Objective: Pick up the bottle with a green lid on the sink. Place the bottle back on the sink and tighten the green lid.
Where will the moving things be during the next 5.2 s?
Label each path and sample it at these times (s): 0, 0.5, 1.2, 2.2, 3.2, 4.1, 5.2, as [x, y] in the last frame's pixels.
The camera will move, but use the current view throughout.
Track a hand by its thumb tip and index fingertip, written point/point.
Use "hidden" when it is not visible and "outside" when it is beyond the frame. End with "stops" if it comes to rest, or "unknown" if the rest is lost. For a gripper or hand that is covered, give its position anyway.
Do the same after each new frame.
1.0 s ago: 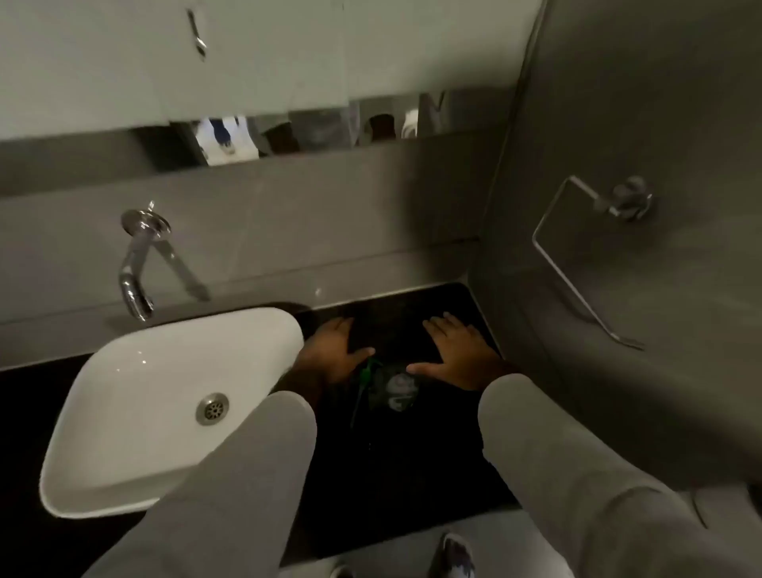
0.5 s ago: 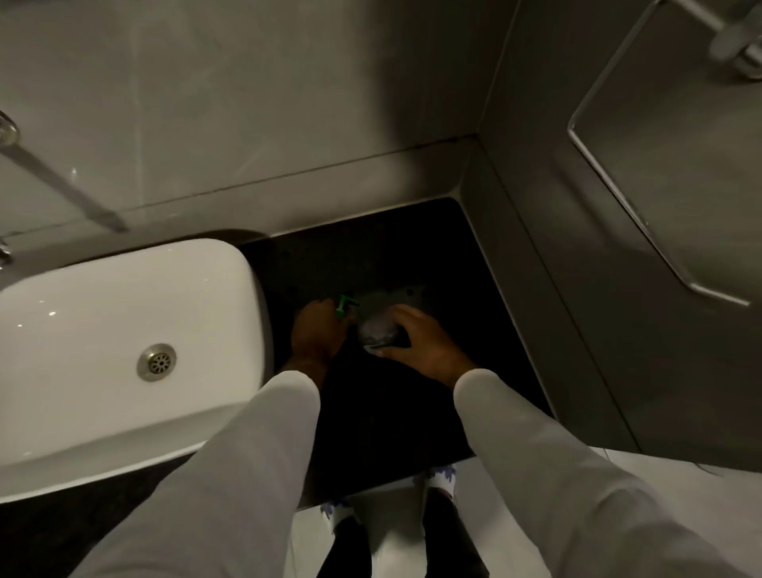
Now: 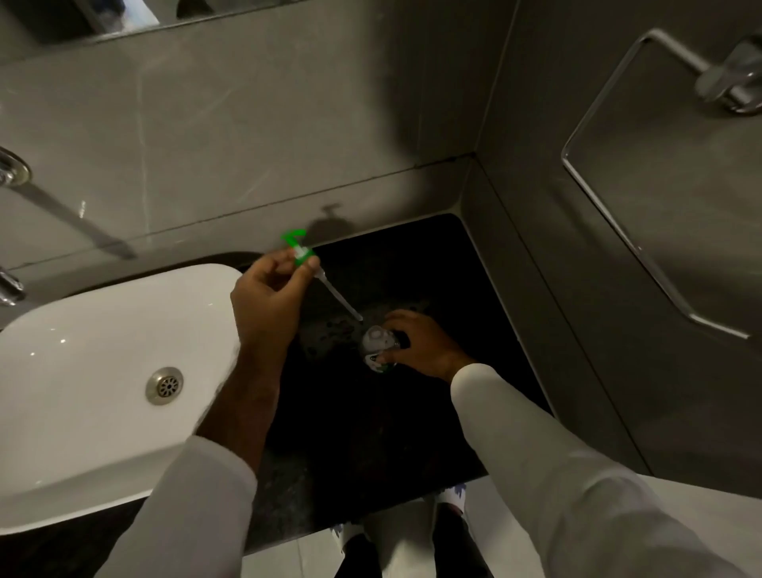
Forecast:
green pump lid with tube: [304, 255] [346, 283] [372, 323] [375, 322] [369, 314] stops
left hand: [313, 262]/[304, 256] [354, 297]/[342, 272] [371, 341]/[375, 316] [373, 343]/[354, 301] [368, 332]/[365, 321] [362, 326]/[365, 315] [377, 297]/[368, 304]
right hand: [379, 358]/[386, 326] [378, 355]/[384, 327] [377, 352]/[380, 319] [378, 348]/[381, 319] [373, 344]/[375, 317] stops

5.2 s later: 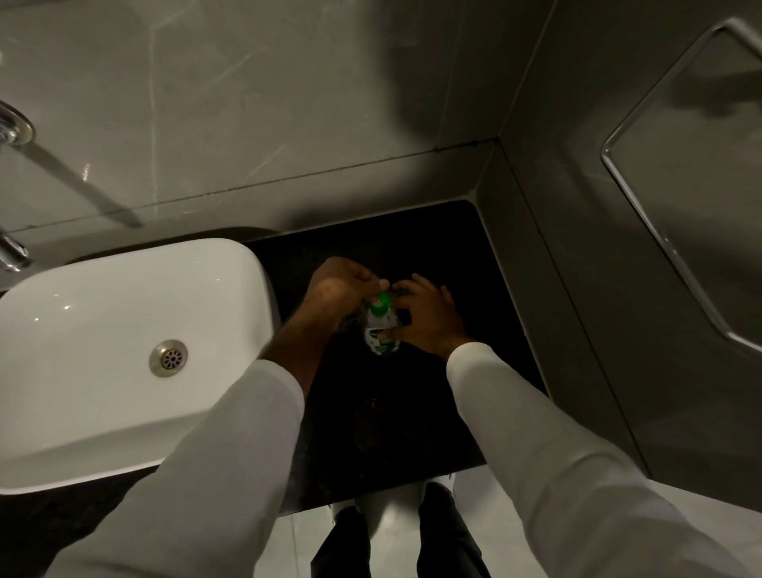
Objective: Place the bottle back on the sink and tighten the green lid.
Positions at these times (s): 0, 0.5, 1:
green pump lid with tube: [380, 301] [380, 309] [384, 329]
left hand: [388, 284]/[379, 291] [387, 298]/[381, 295] [361, 336]/[363, 332]
right hand: [380, 332]/[384, 300] [381, 332]/[386, 305] [388, 346]/[391, 320]

